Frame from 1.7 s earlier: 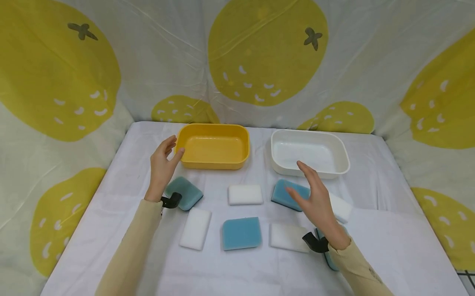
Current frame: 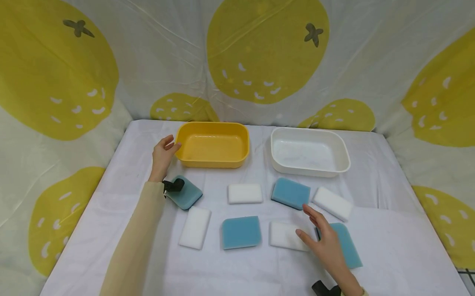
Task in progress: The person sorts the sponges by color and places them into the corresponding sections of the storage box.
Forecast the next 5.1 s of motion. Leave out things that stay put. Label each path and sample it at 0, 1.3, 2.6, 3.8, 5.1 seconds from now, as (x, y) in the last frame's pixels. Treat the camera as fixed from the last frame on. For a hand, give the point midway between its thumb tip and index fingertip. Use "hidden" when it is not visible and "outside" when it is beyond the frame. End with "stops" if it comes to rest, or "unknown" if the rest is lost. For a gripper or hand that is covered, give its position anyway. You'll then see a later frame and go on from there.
white sponge: (289, 236) (289, 236) (289, 221) (267, 167) (235, 145)
right hand: (305, 219) (299, 234) (298, 223) (277, 169) (243, 145)

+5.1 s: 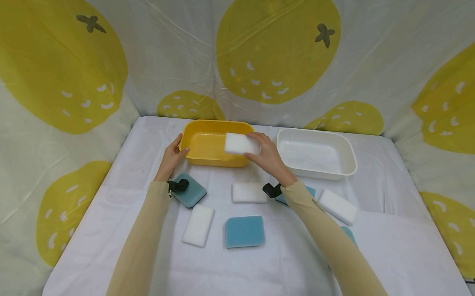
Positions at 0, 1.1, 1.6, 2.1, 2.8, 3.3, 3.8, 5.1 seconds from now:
white sponge: (242, 144) (225, 145) (224, 147) (224, 151) stops
right hand: (250, 144) (234, 144) (231, 145) (231, 147) (234, 143) (236, 141) (241, 140) (264, 163)

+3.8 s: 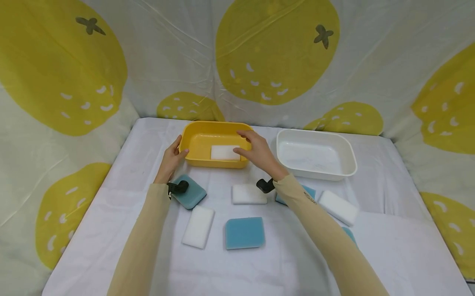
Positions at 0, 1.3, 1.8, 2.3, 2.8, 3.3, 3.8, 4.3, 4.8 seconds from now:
white sponge: (249, 194) (249, 194) (249, 194) (249, 194) (249, 194) (249, 194) (248, 193) (248, 193) (246, 181)
right hand: (240, 141) (263, 164) (268, 174) (260, 186) (257, 191) (257, 193) (258, 194) (257, 194) (255, 183)

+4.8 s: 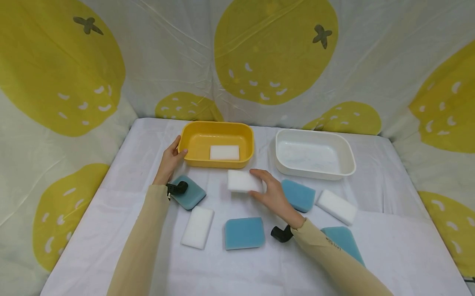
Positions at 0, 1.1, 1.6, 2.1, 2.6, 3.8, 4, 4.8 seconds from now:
white sponge: (245, 181) (240, 154) (237, 145) (233, 144) (227, 146) (225, 150) stops
right hand: (254, 183) (250, 154) (246, 146) (242, 145) (237, 146) (233, 149) (233, 149) (243, 142)

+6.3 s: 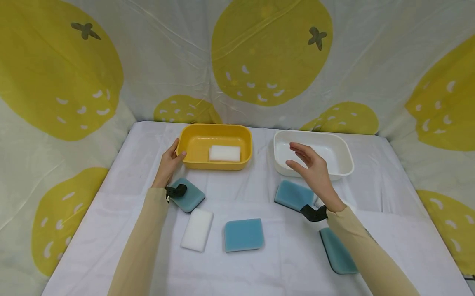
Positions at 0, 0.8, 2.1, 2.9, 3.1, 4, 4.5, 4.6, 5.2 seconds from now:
white sponge: (335, 207) (335, 207) (335, 207) (335, 207) (336, 207) (340, 201) (328, 188) (324, 184) (303, 172)
right hand: (295, 153) (336, 166) (358, 199) (356, 208) (354, 209) (356, 204) (343, 191) (339, 188) (319, 174)

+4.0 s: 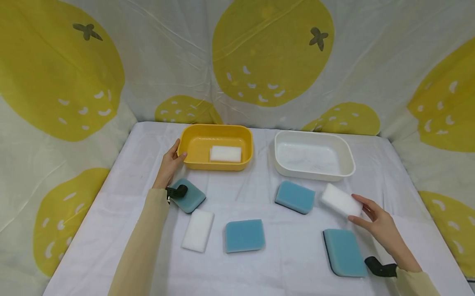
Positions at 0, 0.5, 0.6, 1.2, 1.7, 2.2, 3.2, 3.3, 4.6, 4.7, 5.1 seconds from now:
white sponge: (341, 201) (329, 189) (325, 184) (304, 172) (288, 165) (274, 160) (242, 145) (239, 144) (229, 142) stops
right hand: (357, 205) (345, 192) (340, 189) (320, 175) (303, 168) (289, 162) (255, 147) (253, 146) (240, 140) (241, 140) (245, 141)

